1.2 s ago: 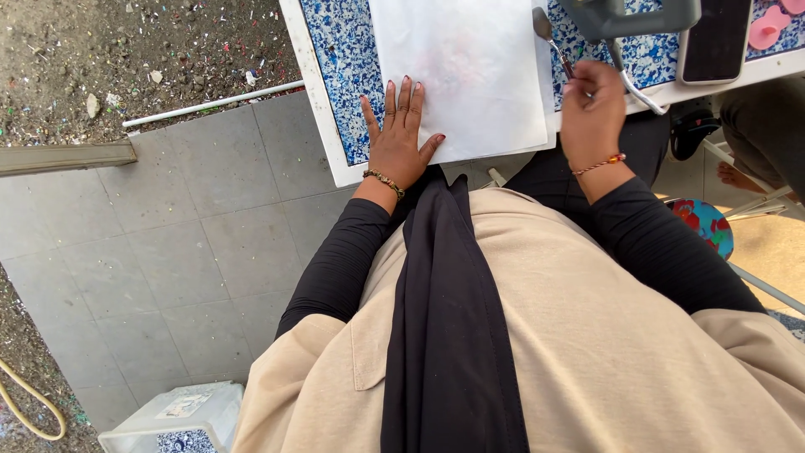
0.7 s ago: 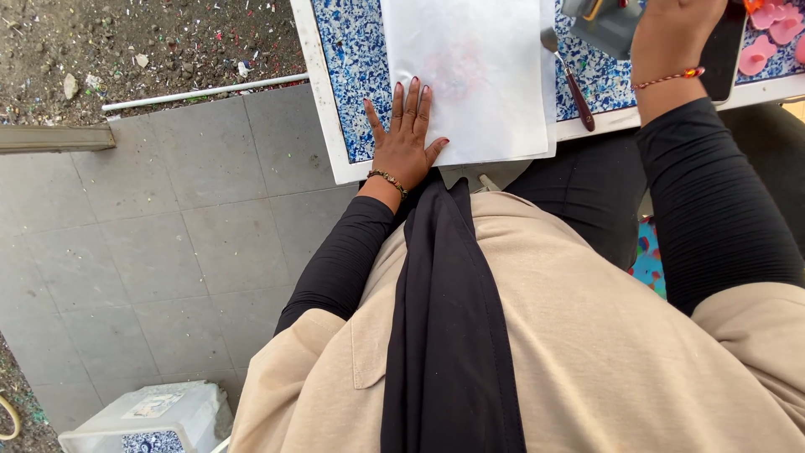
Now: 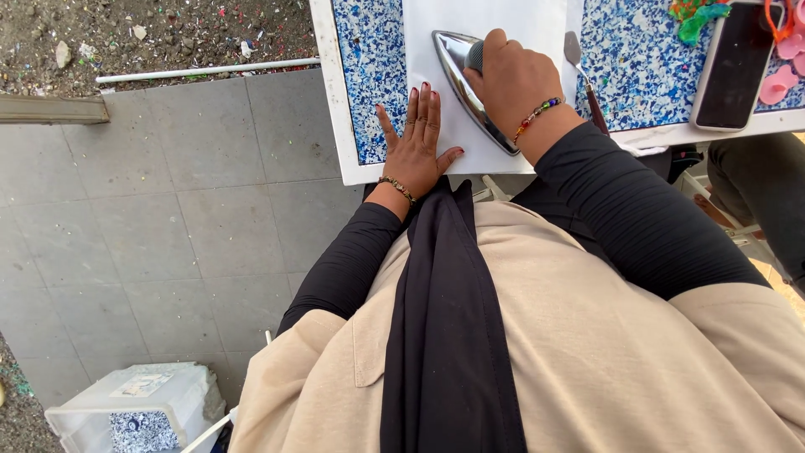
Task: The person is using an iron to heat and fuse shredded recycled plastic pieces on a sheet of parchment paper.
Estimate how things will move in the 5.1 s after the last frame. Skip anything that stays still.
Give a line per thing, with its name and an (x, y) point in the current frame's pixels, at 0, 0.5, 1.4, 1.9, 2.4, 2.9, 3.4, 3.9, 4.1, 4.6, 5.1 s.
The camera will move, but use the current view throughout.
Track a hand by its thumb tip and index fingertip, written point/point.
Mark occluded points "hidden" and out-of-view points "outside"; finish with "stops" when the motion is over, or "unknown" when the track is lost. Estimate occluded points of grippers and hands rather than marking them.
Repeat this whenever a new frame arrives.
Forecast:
chrome and grey clothes iron: (484, 88) (473, 93) (472, 87) (451, 110) (445, 109) (463, 61) (483, 34) (479, 48) (485, 57) (489, 50) (492, 50)
left hand: (462, 148)/(433, 94) (408, 141)/(338, 100) (396, 145)/(335, 111) (378, 154)/(329, 130) (373, 155)/(330, 129) (371, 109)/(338, 77) (382, 92)/(350, 59) (390, 101)/(344, 70) (400, 106)/(347, 73) (415, 106)/(355, 71) (423, 105)/(364, 71)
right hand: (465, 71)/(499, 56) (455, 80)/(484, 68) (447, 96)/(474, 82) (441, 119)/(464, 105) (432, 119)/(455, 105) (444, 48)/(468, 33) (470, 22)/(492, 10) (463, 32)/(491, 19) (466, 40)/(494, 27) (471, 32)/(503, 19) (479, 35)/(509, 20)

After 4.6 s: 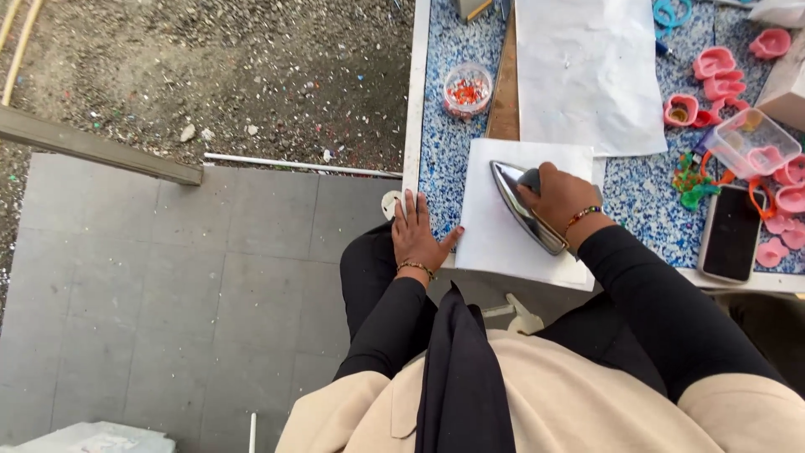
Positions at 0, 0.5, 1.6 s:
left hand: (462, 230)/(419, 193) (467, 231)/(426, 195) (479, 215)/(462, 226)

